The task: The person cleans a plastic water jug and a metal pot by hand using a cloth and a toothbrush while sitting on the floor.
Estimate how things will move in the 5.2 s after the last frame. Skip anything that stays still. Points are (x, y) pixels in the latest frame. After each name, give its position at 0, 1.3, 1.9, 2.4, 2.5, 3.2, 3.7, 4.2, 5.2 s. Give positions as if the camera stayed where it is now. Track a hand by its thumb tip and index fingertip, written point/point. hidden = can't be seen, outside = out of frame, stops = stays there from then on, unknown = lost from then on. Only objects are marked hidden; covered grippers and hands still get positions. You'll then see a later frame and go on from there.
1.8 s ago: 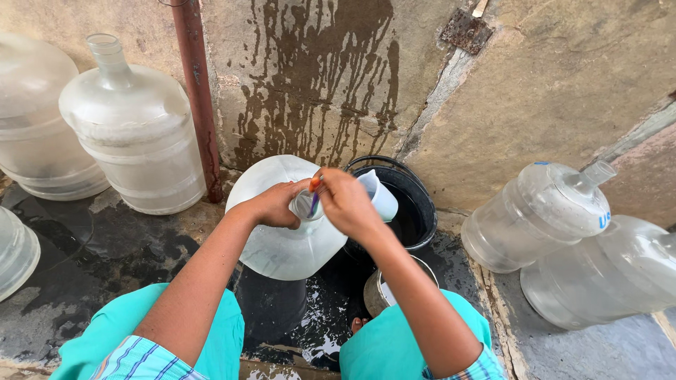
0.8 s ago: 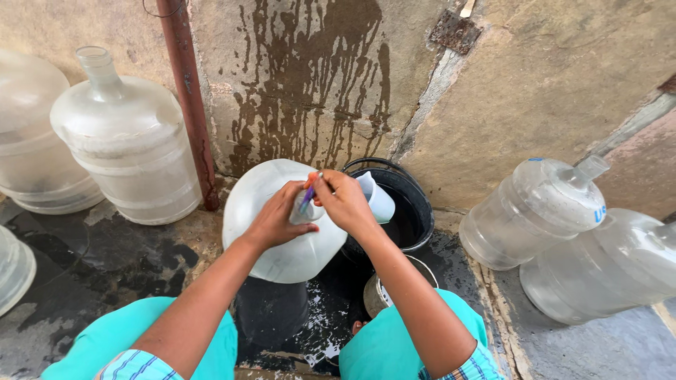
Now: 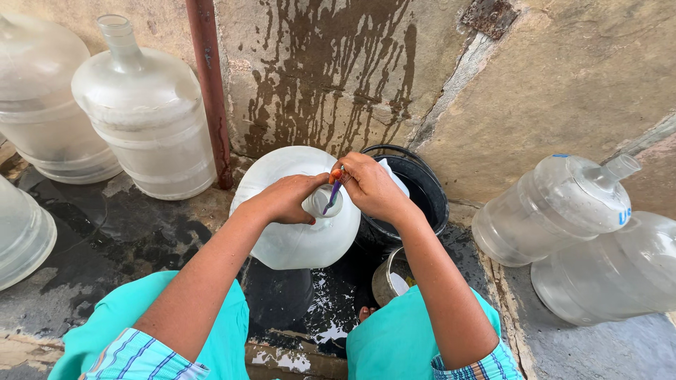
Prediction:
purple and teal toothbrush: (335, 191) (320, 194) (324, 187) (320, 193) (326, 188) (328, 186) (325, 199) (326, 191) (334, 179)
left hand: (309, 225)/(331, 180) (299, 216)/(321, 178) (299, 213)/(327, 178) (298, 214)/(320, 194) (296, 215)/(319, 195) (323, 217)/(325, 173) (305, 229)/(315, 199) (301, 227)/(320, 193) (293, 215)/(315, 188)
right hand: (340, 174)/(339, 177) (328, 183)/(324, 180) (330, 171)/(326, 168) (324, 182)/(323, 181) (331, 175)/(327, 174) (333, 174)/(333, 177) (331, 187)/(325, 187) (330, 176)/(327, 179) (353, 164)/(345, 164)

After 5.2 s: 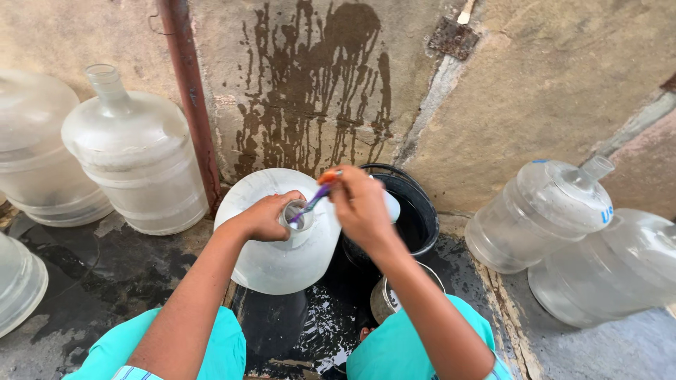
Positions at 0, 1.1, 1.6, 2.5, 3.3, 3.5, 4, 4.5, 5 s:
purple and teal toothbrush: (317, 196) (305, 212) (321, 199) (320, 197) (314, 211) (320, 205) (319, 206) (314, 204) (312, 202)
left hand: (283, 234)/(302, 206) (286, 235)/(306, 202) (286, 233)/(309, 208) (287, 233)/(309, 209) (306, 248)/(317, 201) (295, 244)/(314, 205) (285, 233)/(312, 207) (285, 228)/(311, 200) (290, 230)/(313, 199)
right hand: (334, 181)/(327, 182) (317, 204)/(313, 200) (333, 188)/(328, 185) (336, 184)/(328, 179) (320, 199)/(318, 198) (335, 193)/(329, 193) (333, 197)/(326, 194) (325, 193)/(320, 187) (322, 191)/(317, 187)

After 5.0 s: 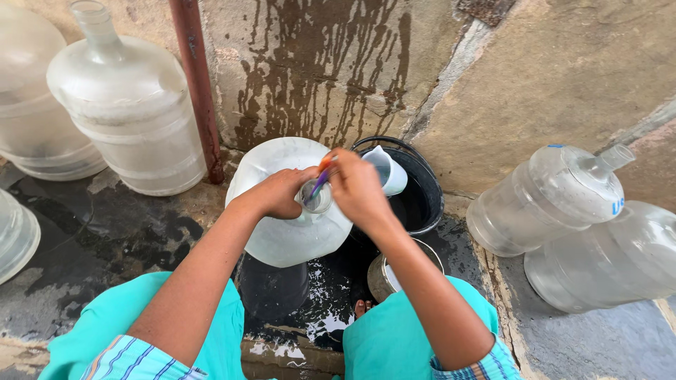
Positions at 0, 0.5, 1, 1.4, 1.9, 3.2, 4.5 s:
purple and teal toothbrush: (321, 179) (315, 197) (320, 185) (324, 181) (323, 187) (317, 178) (317, 199)
left hand: (294, 207)/(319, 176) (294, 208)/(313, 189) (297, 211)/(323, 174) (316, 215)/(316, 173) (298, 226)/(322, 178) (289, 214)/(316, 178) (294, 218)/(316, 196)
right hand: (333, 167)/(327, 163) (325, 188)/(318, 184) (328, 165)/(327, 168) (333, 159)/(328, 173) (327, 172)/(325, 178) (326, 157)/(323, 160) (323, 189)/(319, 187)

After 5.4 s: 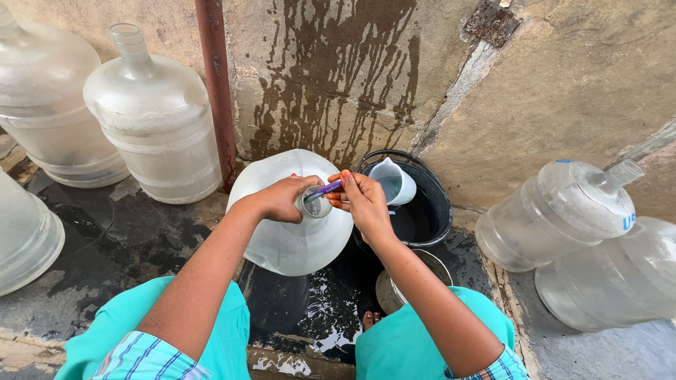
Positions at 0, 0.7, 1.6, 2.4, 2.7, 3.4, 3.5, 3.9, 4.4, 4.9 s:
purple and teal toothbrush: (330, 188) (328, 199) (327, 208) (335, 179) (332, 195) (330, 194) (336, 183) (335, 181) (332, 187) (326, 192)
large translucent plastic water jug: (290, 212) (294, 216) (294, 218) (292, 201) (296, 216) (305, 212) (302, 209) stops
left hand: (295, 218)/(321, 193) (309, 225)/(332, 184) (303, 237)/(318, 209) (327, 211)/(320, 171) (312, 235)/(328, 192) (336, 236)/(329, 178) (336, 222)/(325, 180) (314, 225)/(331, 180) (308, 218)/(326, 182) (307, 222)/(329, 178)
right hand: (346, 173)/(330, 182) (330, 185)/(329, 191) (333, 197)/(323, 195) (351, 158)/(337, 171) (338, 176)/(333, 191) (335, 180)/(332, 184) (347, 167)/(339, 177) (344, 163)/(337, 170) (342, 171)/(338, 175) (330, 180)/(331, 178)

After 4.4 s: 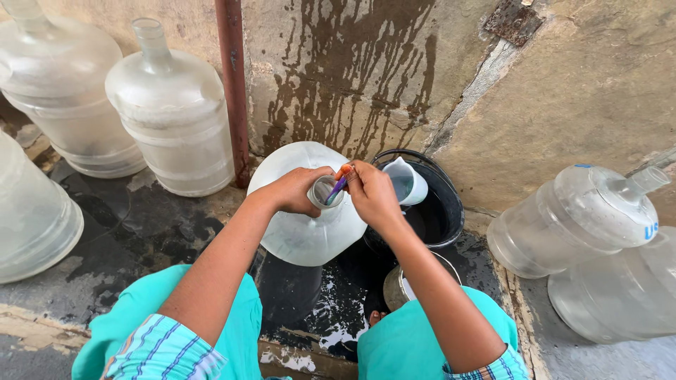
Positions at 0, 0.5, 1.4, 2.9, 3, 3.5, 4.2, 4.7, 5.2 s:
purple and teal toothbrush: (340, 185) (333, 190) (336, 189) (335, 180) (330, 183) (337, 199) (327, 203) (328, 206) (328, 210)
left hand: (315, 216)/(334, 180) (315, 219)/(337, 176) (309, 229)/(337, 188) (339, 216)/(336, 167) (339, 207)/(336, 166) (318, 229)/(326, 193) (320, 231)/(331, 191) (323, 236)/(337, 191) (324, 237)/(337, 192)
right hand: (350, 170)/(346, 173) (338, 178)/(339, 176) (341, 179)/(339, 181) (345, 170)/(341, 161) (336, 178)/(334, 171) (351, 193)/(345, 190) (337, 191)/(332, 189) (335, 193)/(333, 193) (336, 201)/(331, 194)

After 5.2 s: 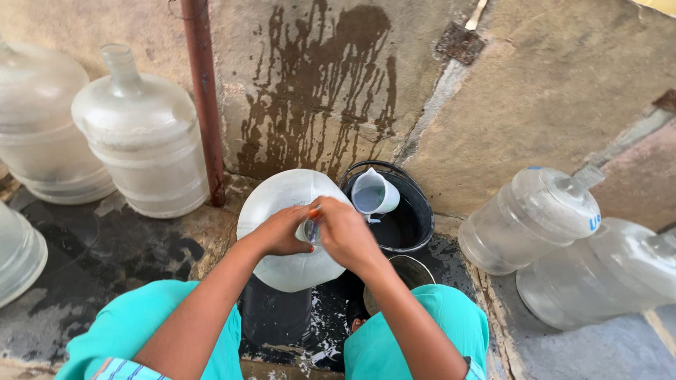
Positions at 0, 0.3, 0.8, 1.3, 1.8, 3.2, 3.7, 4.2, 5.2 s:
purple and teal toothbrush: (314, 225) (327, 219) (330, 216) (325, 211) (323, 209) (320, 210) (327, 209) (330, 209) (331, 203)
left hand: (311, 252)/(321, 207) (310, 251)/(322, 211) (310, 251)/(323, 211) (310, 244)/(322, 203) (323, 244)/(323, 202) stops
right hand: (321, 216)/(316, 209) (340, 212)/(333, 206) (343, 211)/(336, 203) (340, 202)/(334, 195) (331, 200)/(329, 195) (328, 208)/(324, 200) (331, 203)/(330, 197) (335, 204)/(335, 201) (343, 188)/(337, 189)

